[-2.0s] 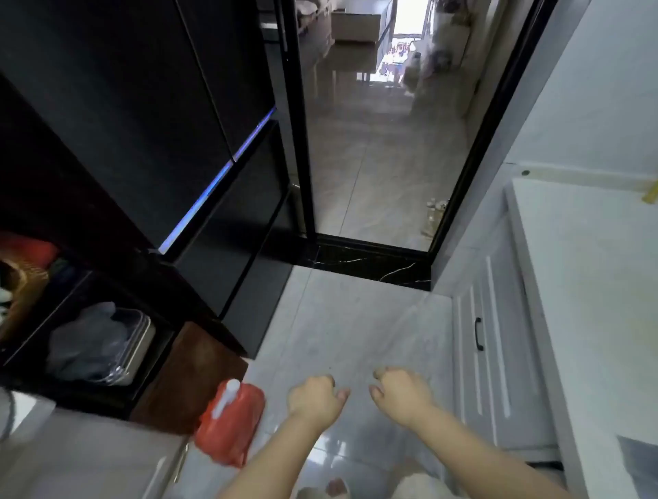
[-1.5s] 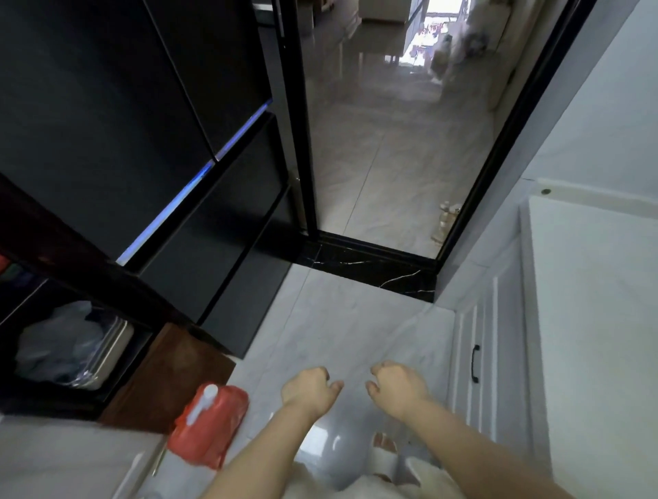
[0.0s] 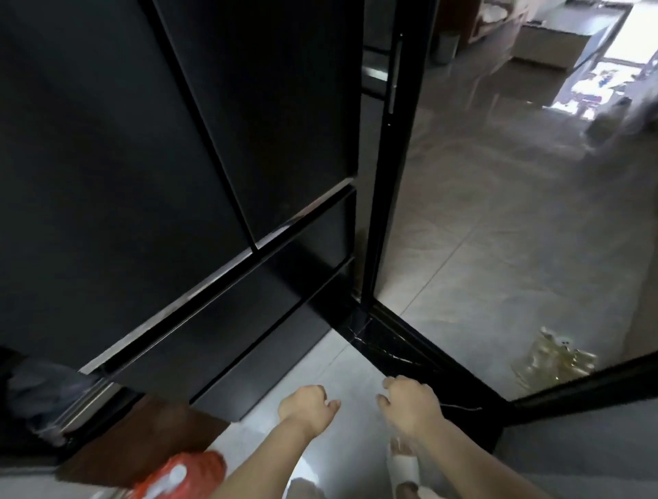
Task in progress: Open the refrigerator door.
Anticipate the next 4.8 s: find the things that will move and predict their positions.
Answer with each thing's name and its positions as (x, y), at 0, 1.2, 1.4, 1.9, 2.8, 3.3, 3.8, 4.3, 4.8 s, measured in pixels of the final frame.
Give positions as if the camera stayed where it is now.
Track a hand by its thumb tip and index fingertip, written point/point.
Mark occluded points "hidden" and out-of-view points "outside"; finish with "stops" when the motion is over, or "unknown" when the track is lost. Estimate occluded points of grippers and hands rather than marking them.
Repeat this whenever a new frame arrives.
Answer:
dark left refrigerator door: (103, 185) (103, 185) (103, 185) (103, 185) (1, 145) (12, 145) outside outside outside
left hand: (336, 396)/(323, 400) (261, 325)/(255, 340) (245, 297)/(243, 306) (191, 270)/(208, 275) (187, 275)/(208, 276) (191, 283)/(211, 287) (227, 290)/(180, 315) (231, 263)/(126, 251) (178, 298)/(51, 257)
right hand: (381, 389)/(387, 386) (281, 313)/(283, 309) (253, 298)/(257, 295) (228, 257)/(236, 261) (232, 251)/(240, 259) (242, 261)/(242, 279) (262, 303)/(269, 308) (242, 242)/(235, 183) (216, 291)/(196, 251)

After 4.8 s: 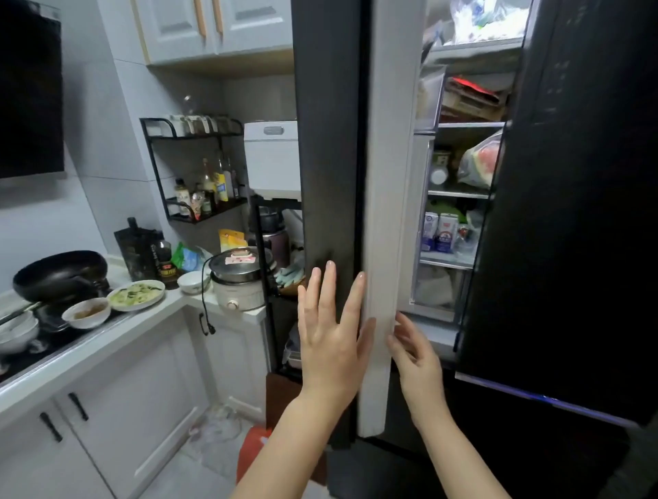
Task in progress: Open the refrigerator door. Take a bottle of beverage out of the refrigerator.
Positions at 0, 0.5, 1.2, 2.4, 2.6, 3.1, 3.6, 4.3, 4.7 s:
dark left refrigerator door: (355, 206) (267, 175) (232, 144) (246, 148) stops
left hand: (368, 314)/(356, 273) (299, 290)/(285, 251) (265, 241)/(269, 199) (282, 234)/(288, 204) (306, 236)/(316, 204) (352, 202)/(368, 176) (368, 170)/(369, 133) (388, 175)/(366, 140) (391, 173)/(366, 138)
right hand: (384, 334)/(393, 312) (312, 282)/(317, 249) (287, 244)/(299, 200) (303, 243)/(309, 203) (326, 240)/(334, 204) (393, 209)/(399, 184) (410, 186)/(423, 166) (422, 179)/(427, 168) (424, 176)/(427, 171)

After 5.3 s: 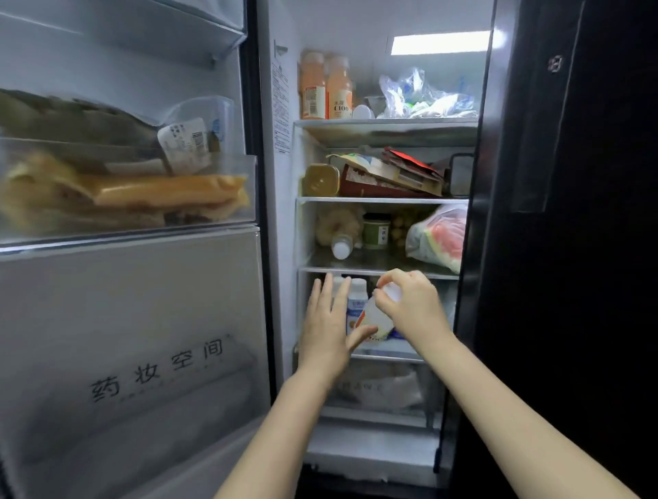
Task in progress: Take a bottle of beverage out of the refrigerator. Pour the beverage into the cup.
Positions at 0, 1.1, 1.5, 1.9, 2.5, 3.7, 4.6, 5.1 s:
clear beverage bottle with red and white label: (374, 317) outside outside hidden hidden hidden hidden hidden
white bottle cap: (391, 293) outside outside hidden hidden hidden hidden hidden
left hand: (374, 321)/(345, 272) outside outside unknown
right hand: (379, 288)/(378, 282) outside outside unknown

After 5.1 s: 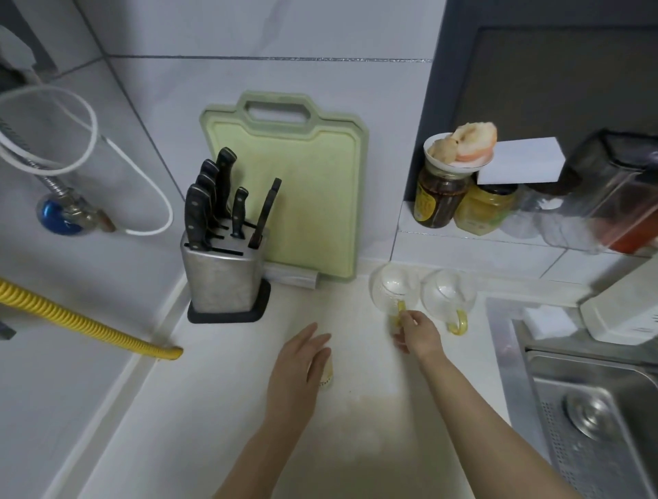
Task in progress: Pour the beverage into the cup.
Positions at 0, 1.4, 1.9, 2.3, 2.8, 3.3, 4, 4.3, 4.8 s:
clear beverage bottle with red and white label: (324, 372) outside outside outside outside outside outside outside outside
glass cup with yellow handle: (395, 290) outside outside outside outside outside stops
left hand: (327, 348)/(330, 335) outside outside outside outside outside outside outside outside
right hand: (401, 309)/(397, 316) outside outside outside outside outside outside outside outside

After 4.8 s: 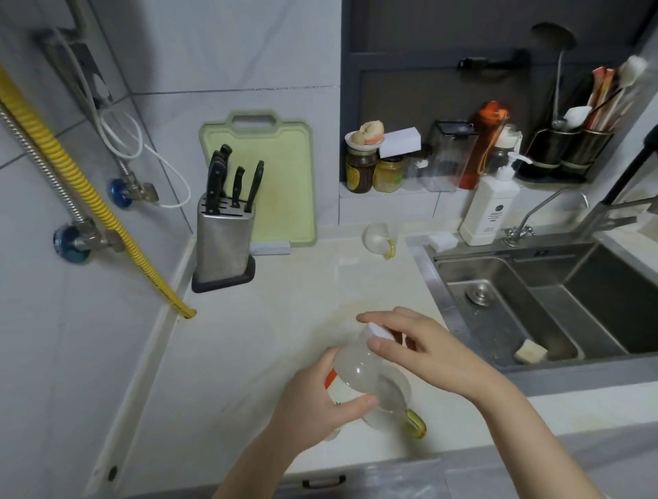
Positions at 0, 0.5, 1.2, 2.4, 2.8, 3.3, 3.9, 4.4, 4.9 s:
clear beverage bottle with red and white label: (352, 372) (356, 390) (354, 394) (358, 400) (350, 400) (348, 396) (351, 394) (349, 392) (346, 392)
white bottle cap: (378, 333) (382, 352) (428, 378) (438, 404) stops
left hand: (376, 397)/(362, 354) (377, 418)/(361, 369) (372, 421)/(353, 381) (372, 417)/(347, 372) (361, 420)/(342, 377) (359, 414)/(340, 372) (359, 410)/(341, 367) (355, 406)/(338, 362) (350, 406)/(335, 362)
right hand: (366, 337)/(358, 329) (371, 357)/(365, 342) (425, 388)/(436, 370) (433, 418)/(436, 392) stops

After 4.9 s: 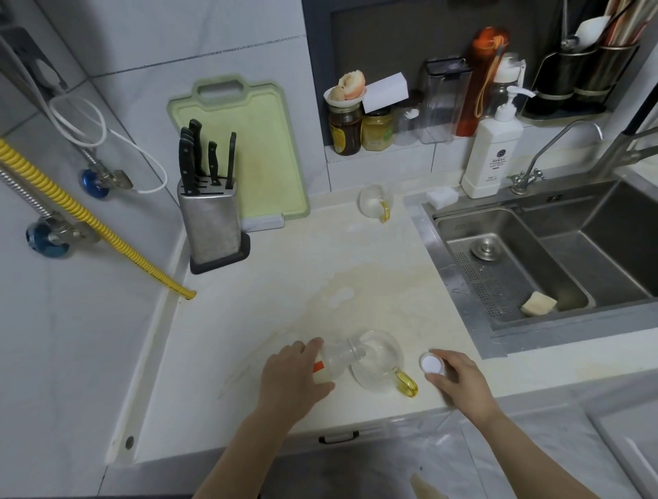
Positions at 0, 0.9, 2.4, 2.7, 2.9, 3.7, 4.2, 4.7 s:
clear beverage bottle with red and white label: (332, 359) (334, 358) (329, 334) (322, 332) (318, 335) (311, 349) (310, 356) (310, 356)
white bottle cap: (432, 363) (430, 363) (362, 305) (350, 307) (348, 312) (338, 327) (338, 334) (329, 334)
left hand: (336, 373)/(320, 331) (337, 372)/(323, 330) (347, 366)/(327, 316) (342, 363)/(327, 315) (336, 364)/(326, 318) (324, 378)/(321, 327) (324, 386)/(319, 332) (321, 383)/(317, 338)
right hand: (428, 377)/(430, 353) (426, 375)/(430, 354) (358, 322)/(349, 288) (346, 324)/(336, 293) (344, 327)/(334, 297) (326, 342)/(335, 329) (325, 345)/(334, 335) (315, 342)/(322, 330)

